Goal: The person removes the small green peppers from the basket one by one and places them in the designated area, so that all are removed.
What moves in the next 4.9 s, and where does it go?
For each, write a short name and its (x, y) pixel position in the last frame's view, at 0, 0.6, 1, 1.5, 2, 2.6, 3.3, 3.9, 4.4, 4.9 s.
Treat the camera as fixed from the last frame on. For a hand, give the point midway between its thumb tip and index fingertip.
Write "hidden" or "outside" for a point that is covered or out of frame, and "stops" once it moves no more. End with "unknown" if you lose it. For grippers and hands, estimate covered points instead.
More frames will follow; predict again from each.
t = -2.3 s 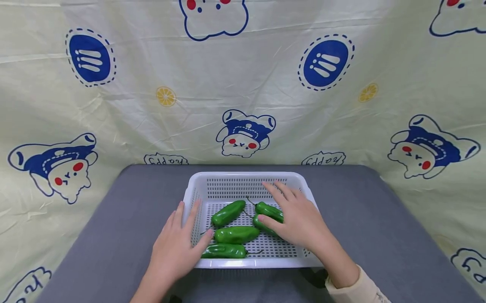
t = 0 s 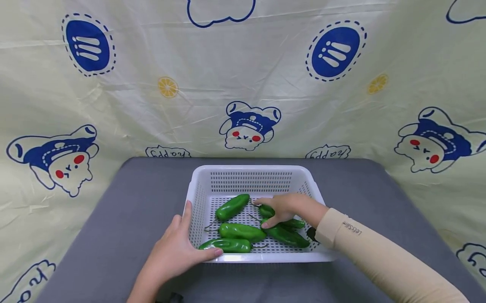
green pepper: (278, 216) (277, 218) (273, 215) (272, 213) (271, 208) (285, 199) (361, 201) (353, 222) (358, 222) (358, 222)
right hand: (267, 212) (272, 212) (267, 209) (268, 213) (267, 204) (278, 194) (352, 192) (347, 212) (348, 197) (294, 178)

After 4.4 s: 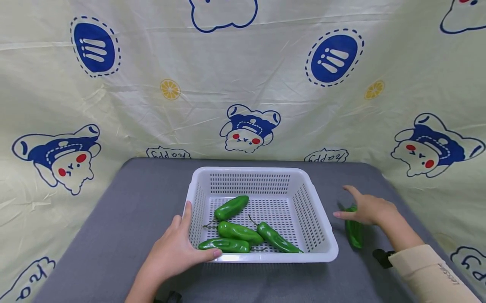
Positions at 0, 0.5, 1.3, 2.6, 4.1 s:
green pepper: (276, 238) (276, 238) (276, 238) (284, 242) (274, 222)
right hand: (345, 200) (292, 180) (253, 219) (272, 240) (267, 219)

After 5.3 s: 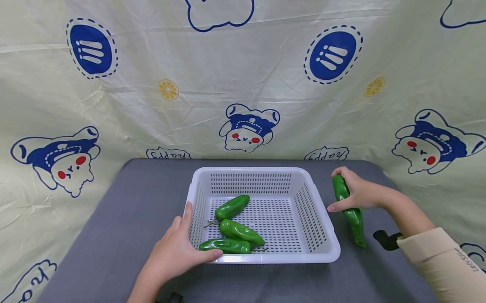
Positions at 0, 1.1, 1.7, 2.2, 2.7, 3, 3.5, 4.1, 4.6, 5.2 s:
green pepper: (349, 210) (339, 222) (340, 221) stops
green pepper: (232, 207) (232, 207) (232, 207) (232, 207) (225, 212) (223, 211) (229, 215) (230, 213) (230, 212) (244, 193)
right hand: (336, 191) (334, 201) (279, 178) (248, 193) (236, 194) (234, 198) (237, 207) (232, 213) (232, 210) (244, 189)

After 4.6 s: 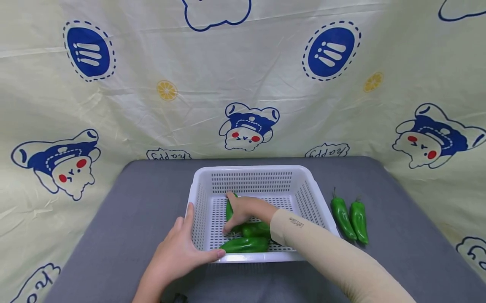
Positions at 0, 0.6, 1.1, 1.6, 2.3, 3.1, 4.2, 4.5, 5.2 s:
green pepper: (232, 211) (246, 192) (296, 185) (352, 190) (356, 217) (360, 212) stops
right hand: (233, 209) (245, 188) (289, 182) (343, 187) (351, 211) (336, 182) (270, 233) (268, 237) (276, 232)

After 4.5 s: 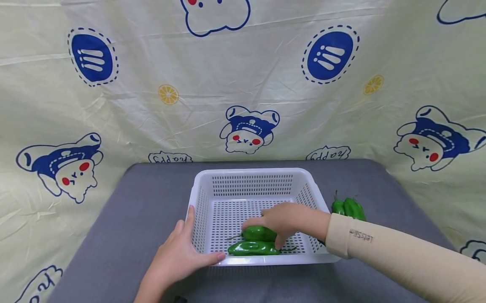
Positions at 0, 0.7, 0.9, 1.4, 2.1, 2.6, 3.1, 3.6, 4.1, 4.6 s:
green pepper: (262, 233) (265, 232) (265, 233) (263, 235) (263, 234) (270, 212) (292, 188) (332, 185) (352, 202) (353, 212)
right hand: (268, 240) (276, 234) (276, 236) (271, 237) (268, 234) (269, 210) (289, 185) (329, 180) (352, 194) (344, 193)

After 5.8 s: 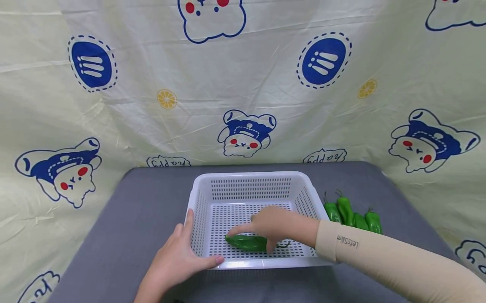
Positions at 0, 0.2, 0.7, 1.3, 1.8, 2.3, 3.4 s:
green pepper: (251, 243) (250, 249) (250, 251) (254, 244) (257, 234) (272, 200) (365, 210)
right hand: (257, 243) (258, 250) (256, 253) (257, 250) (257, 241) (270, 204) (356, 201)

